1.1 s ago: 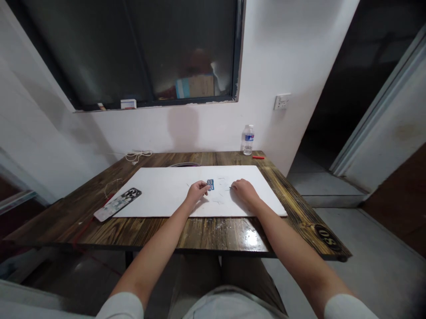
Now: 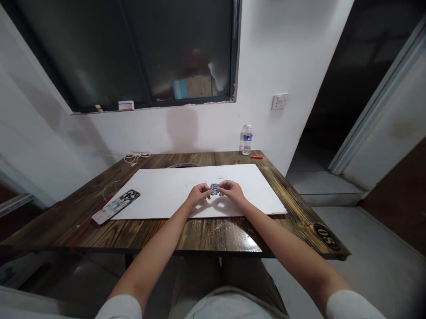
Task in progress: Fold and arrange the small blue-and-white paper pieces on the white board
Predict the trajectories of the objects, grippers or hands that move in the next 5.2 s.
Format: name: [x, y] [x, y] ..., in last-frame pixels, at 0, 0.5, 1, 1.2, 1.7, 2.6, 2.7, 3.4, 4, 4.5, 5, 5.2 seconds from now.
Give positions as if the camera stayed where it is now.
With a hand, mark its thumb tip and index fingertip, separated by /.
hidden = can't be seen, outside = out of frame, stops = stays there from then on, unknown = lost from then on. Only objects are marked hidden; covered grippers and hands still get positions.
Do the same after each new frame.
small pale paper piece: hidden hidden hidden hidden hidden hidden hidden [224, 196] [222, 192] [223, 187] [217, 187] hidden
right hand: [216, 189]/[219, 188] [215, 193]/[222, 193] [217, 193]/[219, 186] [222, 199]/[222, 189] [225, 192]/[222, 192] [228, 196]/[230, 192] [228, 197]/[231, 194] [229, 196]/[230, 196] [229, 196]/[230, 195] [227, 187]/[226, 188] [217, 187]/[214, 189] [218, 188]/[217, 184]

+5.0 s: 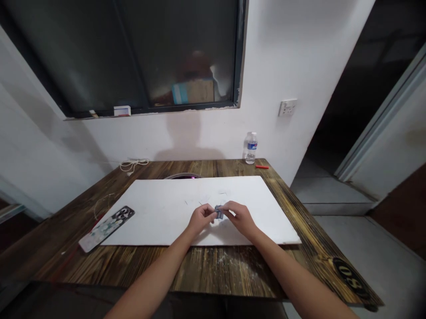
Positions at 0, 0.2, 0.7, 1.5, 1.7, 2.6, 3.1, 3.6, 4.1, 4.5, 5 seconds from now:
stack of blue-and-white paper pieces: [218, 212] [220, 213] [221, 216] [213, 190] [214, 192] [217, 194] [217, 194] stops
left hand: [219, 214]/[214, 216] [220, 216]/[214, 217] [221, 217]/[217, 220] [214, 190]/[210, 193] [215, 193]/[211, 194] [217, 195]/[215, 196] [217, 194]/[214, 196] stops
right hand: [222, 211]/[218, 212] [222, 211]/[221, 205] [219, 215]/[225, 211] [223, 204]/[224, 198] [222, 208]/[222, 200] [224, 195]/[220, 195] [222, 196]/[216, 190] [222, 200]/[213, 194] [222, 202]/[222, 194] [226, 198]/[223, 200] [223, 200]/[219, 195]

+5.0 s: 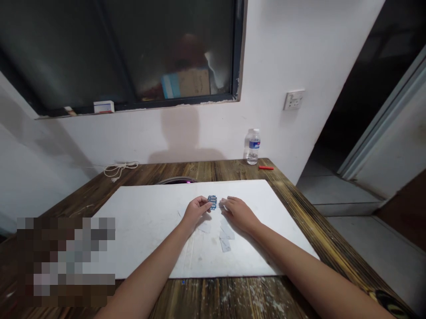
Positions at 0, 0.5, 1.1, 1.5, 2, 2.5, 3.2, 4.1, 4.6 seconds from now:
stack of blue-and-white paper pieces: [212, 202] [212, 202] [212, 202] [213, 202] [215, 205] [219, 211] [213, 203] [214, 204] [215, 207]
small pale paper piece: hidden hidden hidden hidden hidden hidden [229, 212] [229, 210] [221, 206]
left hand: [214, 203]/[209, 204] [214, 203]/[208, 204] [213, 203]/[208, 204] [214, 204]/[209, 205] [217, 207]/[211, 209] [220, 215]/[214, 215] [214, 204]/[210, 206] [215, 206]/[210, 207] [217, 207]/[211, 209]
right hand: [223, 210]/[219, 203] [227, 208]/[221, 208] [227, 209]/[226, 212] [229, 207]/[224, 207] [223, 208]/[223, 210] [220, 211]/[224, 213] [230, 203]/[229, 205] [231, 209]/[232, 208] [224, 208]/[218, 206]

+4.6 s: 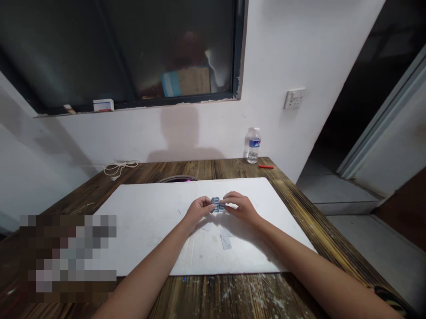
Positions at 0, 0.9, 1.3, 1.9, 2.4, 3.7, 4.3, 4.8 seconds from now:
right hand: [224, 206]/[218, 204] [223, 206]/[227, 206] [222, 206]/[226, 208] [229, 204]/[226, 205] [224, 223]/[226, 214] [224, 207]/[220, 207] [222, 225]/[221, 213] [224, 224]/[227, 216]

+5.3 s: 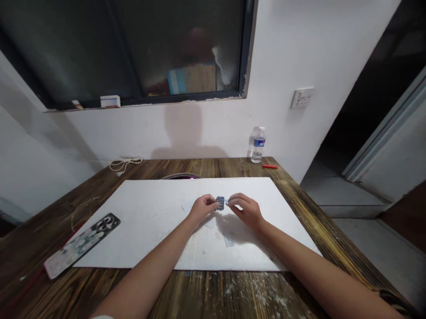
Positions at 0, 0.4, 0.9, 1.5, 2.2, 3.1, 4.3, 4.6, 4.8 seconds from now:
stack of blue-and-white paper pieces: [220, 203] [221, 202] [213, 195] stops
small pale paper piece: [229, 241] [229, 241] [229, 241] [227, 234] [225, 222] [226, 218] [225, 214] stops
left hand: [222, 204]/[216, 205] [223, 204]/[217, 206] [214, 196]/[211, 198] [211, 193]/[207, 196] stops
right hand: [231, 204]/[227, 207] [227, 210]/[221, 211] [221, 221]/[213, 204] [228, 241]/[219, 221] [222, 222]/[224, 217] [232, 226]/[225, 213] [230, 222]/[223, 207] [229, 220]/[226, 209] [229, 220]/[225, 209]

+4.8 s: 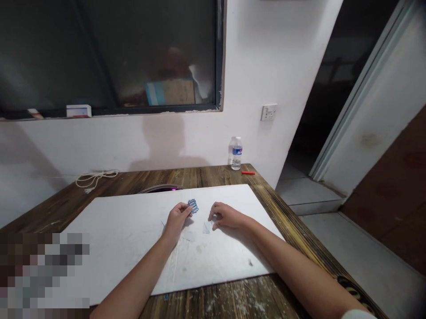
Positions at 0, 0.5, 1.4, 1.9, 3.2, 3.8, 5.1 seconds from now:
stack of blue-and-white paper pieces: [193, 206] [192, 206] [199, 211] [199, 212] [196, 210] [197, 209] [199, 212]
small pale paper piece: [207, 228] [207, 228] [206, 207] [204, 209] hidden hidden hidden
left hand: [194, 207]/[190, 210] [194, 206]/[189, 209] [199, 212]/[194, 216] [201, 213]/[194, 216] [197, 210]/[192, 212] [198, 210]/[192, 212] [201, 213]/[194, 213]
right hand: [212, 232]/[208, 221] [213, 229]/[216, 222] [209, 214]/[201, 200] [209, 215]/[200, 203] [208, 230]/[207, 224] [209, 232]/[207, 224] [211, 229]/[208, 223]

